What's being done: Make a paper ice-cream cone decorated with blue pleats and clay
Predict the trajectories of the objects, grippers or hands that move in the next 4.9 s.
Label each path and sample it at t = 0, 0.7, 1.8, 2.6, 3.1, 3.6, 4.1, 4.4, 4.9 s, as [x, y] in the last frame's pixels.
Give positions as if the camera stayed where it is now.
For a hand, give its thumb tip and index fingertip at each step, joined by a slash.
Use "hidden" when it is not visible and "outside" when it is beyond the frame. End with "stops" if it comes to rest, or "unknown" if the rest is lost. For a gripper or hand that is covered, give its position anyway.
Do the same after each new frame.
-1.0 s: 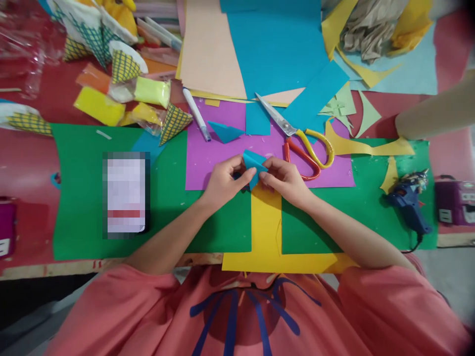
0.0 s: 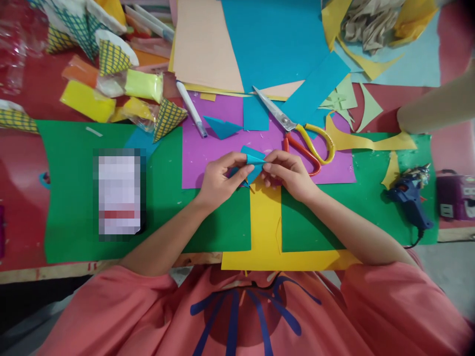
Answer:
folded blue paper piece: [254, 162] [253, 164] [254, 162] [253, 160] [254, 161] [256, 160] [245, 143] stops
folded blue paper piece: [222, 128] [222, 128] [222, 128] [222, 128] [222, 128] [222, 128] [222, 128] [228, 145] [256, 163]
left hand: [257, 166]/[253, 164] [255, 165]/[258, 169] [258, 164]/[253, 172] [263, 169]/[255, 174] [252, 162]/[251, 170] [252, 162]/[253, 168] [225, 142]/[227, 120] [228, 143]/[229, 138] [259, 171]/[245, 159]
right hand: [261, 165]/[266, 169] [263, 167]/[271, 166] [261, 164]/[264, 170] [260, 169]/[265, 173] [266, 161]/[268, 166] [269, 158]/[270, 159] [267, 157]/[265, 146] [269, 158]/[266, 149] [259, 172]/[264, 173]

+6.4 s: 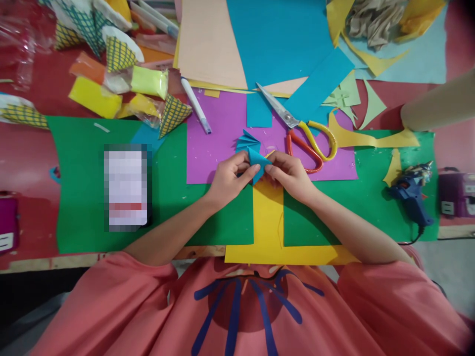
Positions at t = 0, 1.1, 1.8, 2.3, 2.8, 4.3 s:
left hand: [267, 167]/[257, 169] [264, 172]/[263, 171] [263, 161]/[255, 170] [260, 167]/[255, 173] [257, 168]/[254, 173] [265, 173]/[260, 170]
right hand: [259, 167]/[268, 172] [265, 169]/[266, 173] [263, 162]/[267, 172] [260, 169]/[263, 169] [263, 167]/[268, 169] [273, 161]/[274, 164]

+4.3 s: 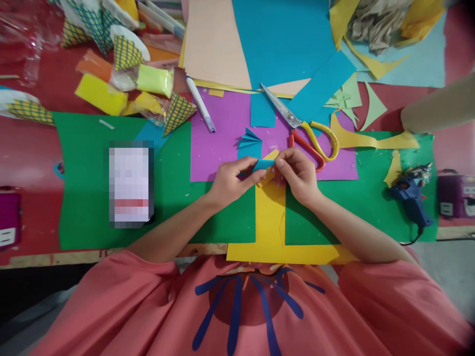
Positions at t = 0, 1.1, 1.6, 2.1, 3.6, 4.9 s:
folded blue paper piece: [264, 164] [263, 173] [261, 170] [251, 169] [257, 164] [255, 162]
dark blue hot glue gun: [410, 192] [410, 192] [415, 186] [422, 178] [310, 153] [309, 157]
left hand: [268, 172]/[262, 168] [271, 172]/[255, 171] [269, 168]/[253, 169] [266, 161]/[254, 163] [255, 159]/[253, 168] [252, 156]/[249, 167]
right hand: [276, 159]/[277, 163] [364, 187]/[368, 165] unknown

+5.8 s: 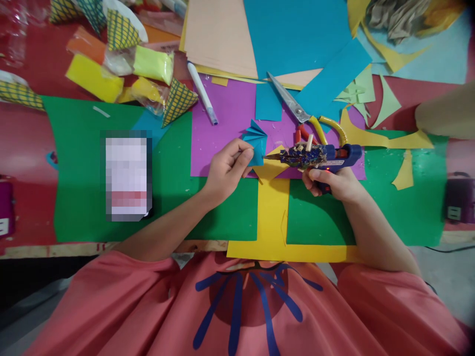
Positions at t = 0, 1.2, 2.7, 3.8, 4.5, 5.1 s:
folded blue paper piece: [255, 131] [255, 131] [255, 131] [293, 144] [274, 164] [271, 167]
folded blue paper piece: [257, 156] [254, 151] [239, 139] [252, 154] [259, 161] [260, 165]
dark blue hot glue gun: [321, 158] [319, 161] hidden [413, 175] stops
left hand: [255, 149]/[250, 161] [255, 146]/[248, 155] [237, 130]/[232, 146] [248, 146]/[244, 158] [260, 155]/[250, 166] [263, 157]/[251, 167]
right hand: [302, 173]/[309, 183] [300, 175]/[307, 182] [368, 134]/[361, 132] [295, 138]/[282, 135] [275, 165]/[279, 160] [270, 166]/[274, 167]

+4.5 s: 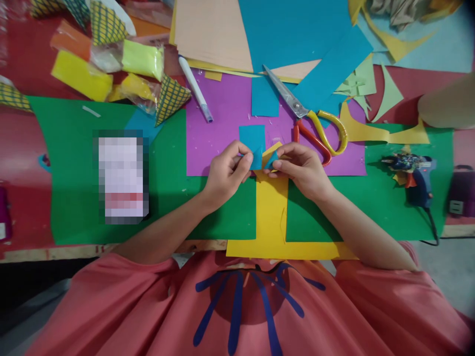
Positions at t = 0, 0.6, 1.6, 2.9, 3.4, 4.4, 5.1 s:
folded blue paper piece: [256, 159] [257, 162] [261, 163] [262, 164] stops
left hand: [256, 153]/[247, 164] [259, 154]/[249, 165] [262, 157]/[251, 168] [262, 158]/[254, 167] [262, 160]/[253, 172] stops

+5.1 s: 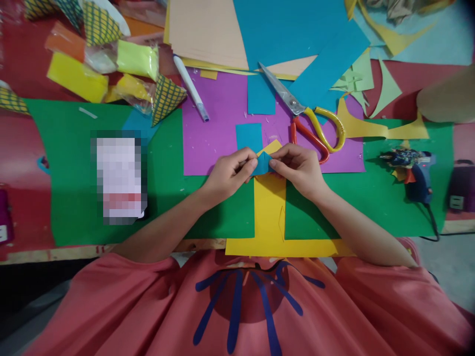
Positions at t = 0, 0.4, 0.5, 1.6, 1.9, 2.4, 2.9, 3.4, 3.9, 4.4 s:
folded blue paper piece: [268, 164] [269, 171] [269, 171] [269, 173] [269, 174] [269, 174] [269, 174] [269, 174] [272, 171] [274, 166]
left hand: [258, 161]/[252, 171] [259, 166]/[255, 171] [259, 167]/[255, 172] [258, 164]/[255, 171] [258, 166]/[254, 172] [258, 166]/[254, 172] [259, 165]/[254, 171] [259, 166]/[254, 171] [256, 160]/[254, 165] [251, 157]/[258, 159]

